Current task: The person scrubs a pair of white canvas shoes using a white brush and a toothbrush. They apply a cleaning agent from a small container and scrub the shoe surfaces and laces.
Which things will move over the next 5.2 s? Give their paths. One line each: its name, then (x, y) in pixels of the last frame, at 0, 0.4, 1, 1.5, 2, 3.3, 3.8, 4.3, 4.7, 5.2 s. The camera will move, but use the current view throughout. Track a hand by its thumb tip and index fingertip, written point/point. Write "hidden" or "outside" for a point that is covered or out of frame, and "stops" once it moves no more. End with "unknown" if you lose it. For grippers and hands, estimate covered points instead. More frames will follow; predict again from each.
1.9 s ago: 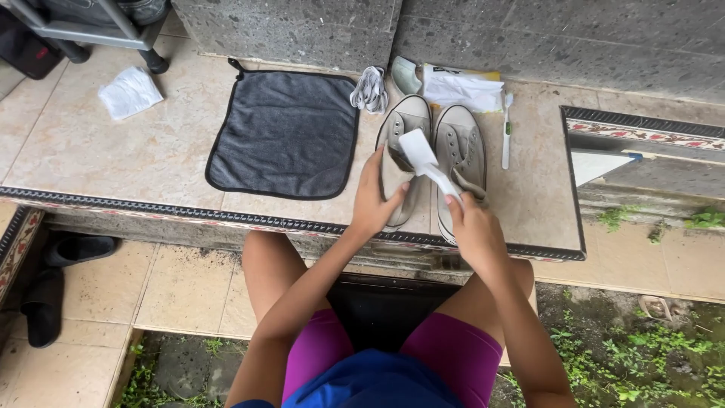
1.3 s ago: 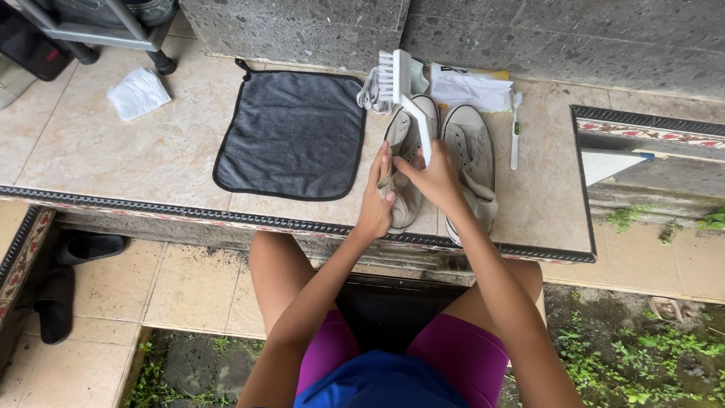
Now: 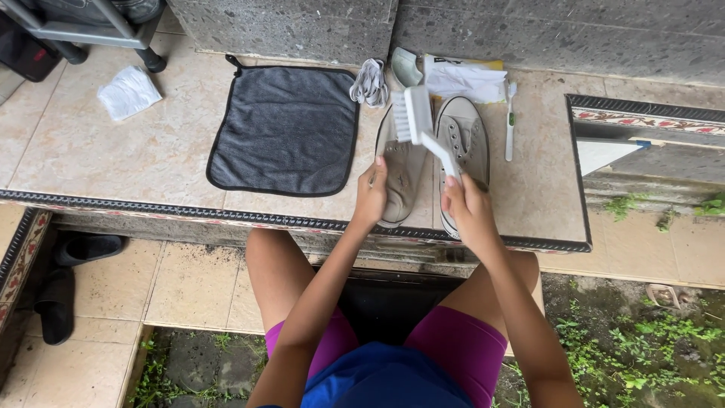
white scrub brush: (431, 141) (423, 166) (438, 130) (439, 161) (431, 143) (409, 158) (408, 159) (406, 160) (403, 163) (414, 133)
left hand: (382, 154)/(396, 153) (377, 161)/(404, 168) (377, 165)/(394, 170) (366, 165)/(392, 158) (366, 166)/(388, 157) (365, 167)/(381, 157) (365, 168)/(380, 158) (369, 168)/(383, 161) (372, 169)/(381, 159) (413, 187)/(414, 168)
right hand: (451, 177)/(442, 201) (443, 202)/(440, 172) (447, 162)/(443, 138) (447, 195)/(454, 169) (436, 173)/(443, 149) (425, 198)/(429, 170) (422, 200)/(426, 170) (417, 202)/(421, 173) (411, 204)/(417, 174) (426, 165)/(427, 136)

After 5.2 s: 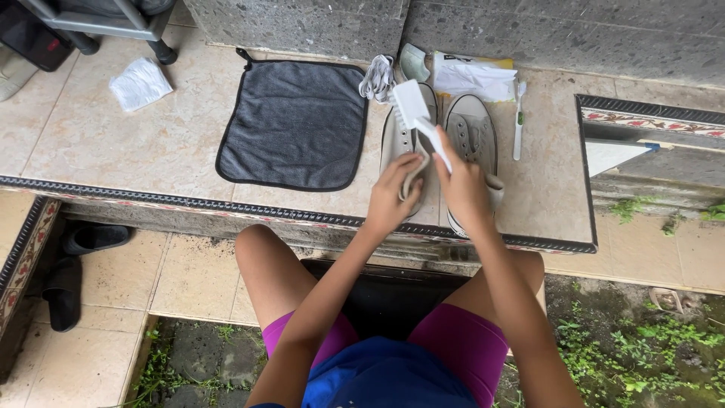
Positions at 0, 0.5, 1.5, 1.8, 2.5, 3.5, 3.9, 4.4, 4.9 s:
white scrub brush: (425, 126) (417, 138) (426, 158) (432, 115) (450, 114) (441, 105) (443, 103) (415, 130) (422, 140)
white canvas shoe: (404, 144) (408, 156) (411, 143) (411, 149) (415, 152) (411, 161) (409, 161) (414, 159) (405, 150)
left hand: (421, 180)/(423, 161) (438, 181)/(443, 179) (439, 182)/(444, 178) (442, 183)/(447, 180) (420, 177)/(415, 177) (395, 178)/(392, 174) (387, 175)/(387, 167) (435, 217)/(438, 195) (424, 205)/(436, 198)
right hand: (436, 158)/(437, 129) (442, 153)/(430, 136) (449, 171)/(433, 153) (447, 126)/(440, 112) (478, 133)/(469, 113) (481, 61)/(466, 60) (482, 44)/(467, 48) (443, 86)/(443, 88) (455, 80)/(457, 81)

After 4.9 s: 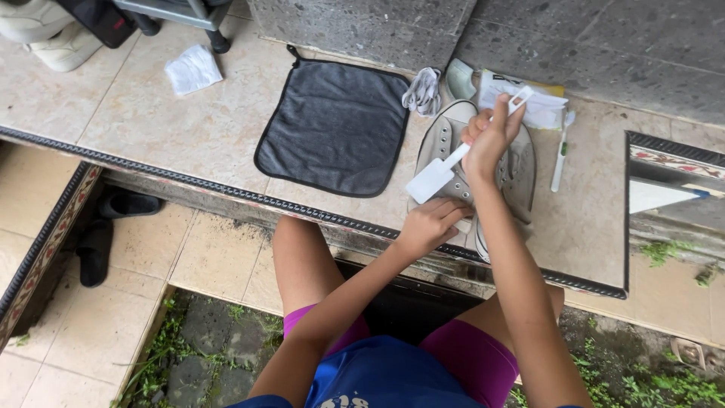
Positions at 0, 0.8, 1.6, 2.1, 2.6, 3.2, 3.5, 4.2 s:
white scrub brush: (462, 151) (474, 146) (479, 145) (478, 170) (471, 197) (472, 150) (490, 109) (459, 183)
white canvas shoe: (443, 159) (444, 160) (445, 176) (451, 164) stops
right hand: (506, 95)/(507, 96) (528, 94)/(535, 90) (535, 114)/(539, 110) (518, 150)/(519, 153) (514, 207)/(506, 197) (483, 157)/(470, 146) (501, 119)/(490, 107) (476, 192)/(460, 182)

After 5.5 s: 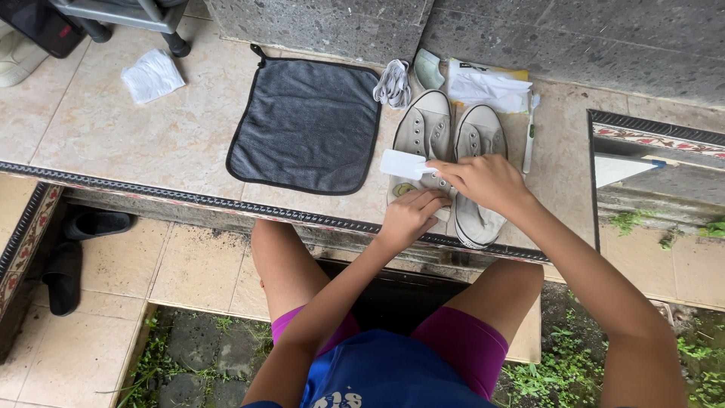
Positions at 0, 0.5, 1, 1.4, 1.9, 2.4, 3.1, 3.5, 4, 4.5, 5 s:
white scrub brush: (431, 169) (439, 119) (427, 153) (428, 163) (435, 115) (425, 138) (431, 143) (442, 117) (434, 147) (425, 160) (424, 161)
white canvas shoe: (421, 153) (422, 156) (420, 163) (420, 152) (421, 154) (421, 160) (424, 161) (420, 161) (417, 166) (408, 168) (409, 176)
left hand: (432, 208)/(445, 203) (432, 207)/(446, 202) (433, 208)/(446, 203) (430, 208)/(444, 203) (430, 206)/(444, 201) (431, 206)/(444, 201) (436, 207)/(435, 185) (422, 223)/(388, 178) (412, 222)/(382, 176) (405, 208)/(365, 173) (402, 212)/(368, 175)
right hand: (445, 175)/(430, 165) (445, 130)/(443, 122) (434, 161)/(427, 152) (442, 167)/(429, 160) (441, 119)/(433, 113) (432, 144)/(426, 140) (439, 147)/(427, 139) (448, 123)/(440, 116) (444, 156)/(434, 148) (443, 169)/(429, 155) (445, 168)/(432, 153)

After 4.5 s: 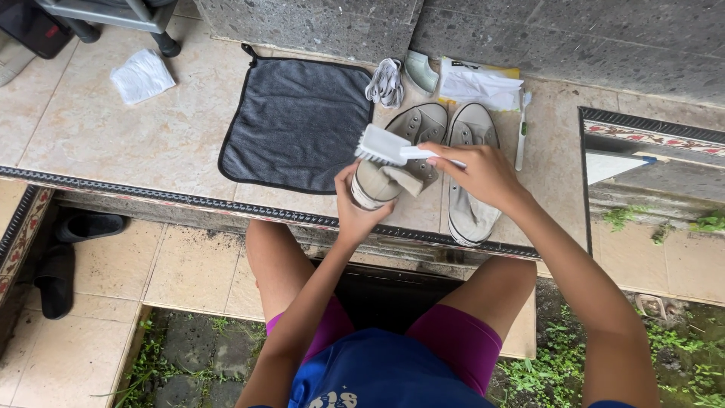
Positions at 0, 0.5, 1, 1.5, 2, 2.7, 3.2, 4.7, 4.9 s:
white scrub brush: (416, 153) (415, 154) (400, 186) (396, 185) (427, 164) (438, 154) (450, 158) (443, 165) (435, 170)
left hand: (397, 202)/(357, 167) (395, 206)/(360, 169) (394, 195)/(359, 160) (398, 198)/(366, 165) (401, 202)/(375, 177) (400, 199)/(378, 179) (380, 165)/(382, 181) (365, 149)/(367, 158) (368, 150)/(370, 158)
right hand: (434, 162)/(421, 148) (435, 160)/(422, 146) (425, 198)/(406, 185) (418, 199)/(399, 185) (445, 176)/(433, 164) (455, 166)/(446, 150) (468, 190)/(461, 161) (447, 192)/(451, 169) (440, 196)/(442, 174)

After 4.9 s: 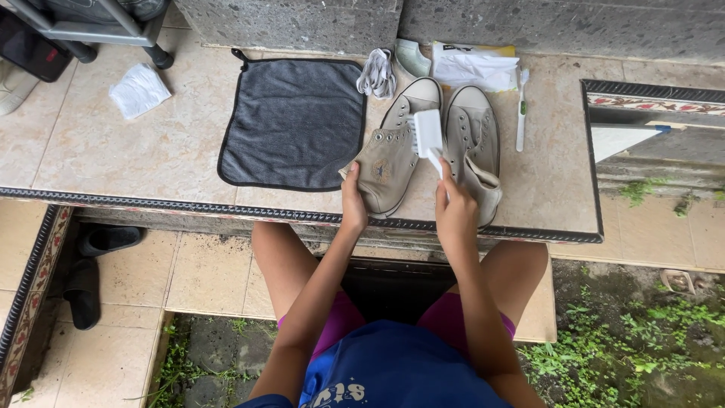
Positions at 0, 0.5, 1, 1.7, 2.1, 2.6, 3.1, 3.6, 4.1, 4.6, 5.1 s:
white scrub brush: (435, 159) (430, 188) (439, 141) (433, 183) (438, 160) (415, 158) (414, 150) (418, 152) (444, 144) (441, 149) (417, 176)
left hand: (364, 144)/(369, 153) (369, 147)/(371, 153) (351, 146)/(357, 151) (367, 147)/(369, 154) (376, 153)/(376, 159) (375, 172)/(381, 178) (383, 158)/(386, 149) (382, 159)/(385, 147) (390, 162)/(397, 150) (386, 172)/(394, 155) (382, 171)/(385, 154)
right hand: (442, 185)/(442, 163) (441, 215)/(438, 195) (443, 167)/(444, 144) (444, 210)/(444, 186) (445, 187)/(448, 163) (426, 187)/(426, 162) (422, 180)/(433, 153) (425, 183)/(433, 159) (445, 173)/(451, 151) (445, 172)/(448, 150) (430, 207)/(430, 179)

